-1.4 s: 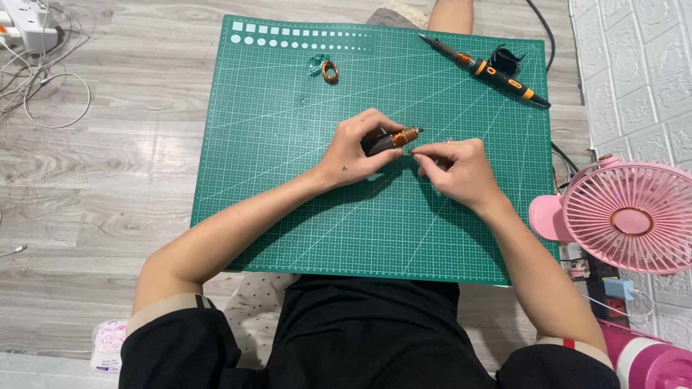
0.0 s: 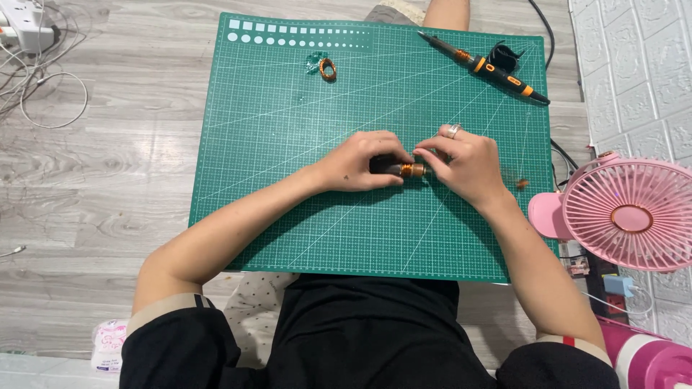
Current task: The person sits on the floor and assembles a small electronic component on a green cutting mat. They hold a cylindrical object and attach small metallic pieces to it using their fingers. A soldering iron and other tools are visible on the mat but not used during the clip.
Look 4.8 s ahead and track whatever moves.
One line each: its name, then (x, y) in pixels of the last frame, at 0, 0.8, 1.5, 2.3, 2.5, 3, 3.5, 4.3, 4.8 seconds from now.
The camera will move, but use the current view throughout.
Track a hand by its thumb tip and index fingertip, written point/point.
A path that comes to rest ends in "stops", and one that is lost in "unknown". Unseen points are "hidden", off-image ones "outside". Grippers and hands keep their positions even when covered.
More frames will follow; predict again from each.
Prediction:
cylindrical motor rotor with copper windings: (400, 169) (395, 157) (397, 163) (391, 153) (392, 144) (392, 145) (396, 168) (392, 161) (395, 149)
left hand: (404, 179)/(409, 162) (402, 166)/(407, 149) (397, 172)/(404, 153) (398, 162)/(405, 143) (401, 155)/(405, 135) (402, 157)/(405, 136) (399, 181)/(409, 161) (398, 167)/(407, 148) (397, 158)/(404, 138)

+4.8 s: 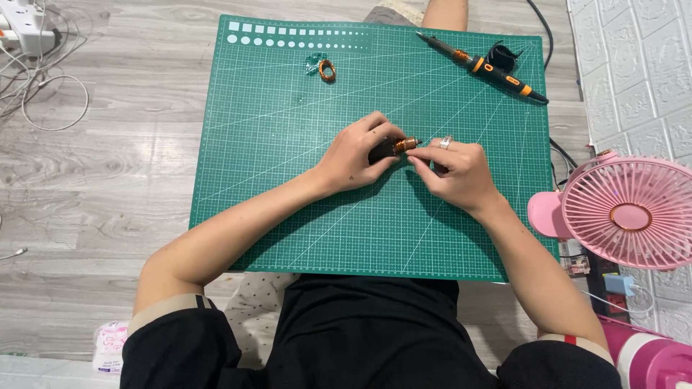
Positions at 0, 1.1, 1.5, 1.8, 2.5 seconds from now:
cylindrical motor rotor with copper windings: (394, 148) (398, 140) (392, 137) (393, 140) (400, 176)
left hand: (396, 157)/(402, 137) (395, 137)/(405, 126) (386, 125)/(399, 119) (388, 129)/(400, 124) (405, 186)/(410, 154)
right hand: (416, 154)/(412, 157) (422, 154)/(412, 152) (416, 160)/(408, 161) (424, 153)/(415, 155) (418, 150)/(414, 143)

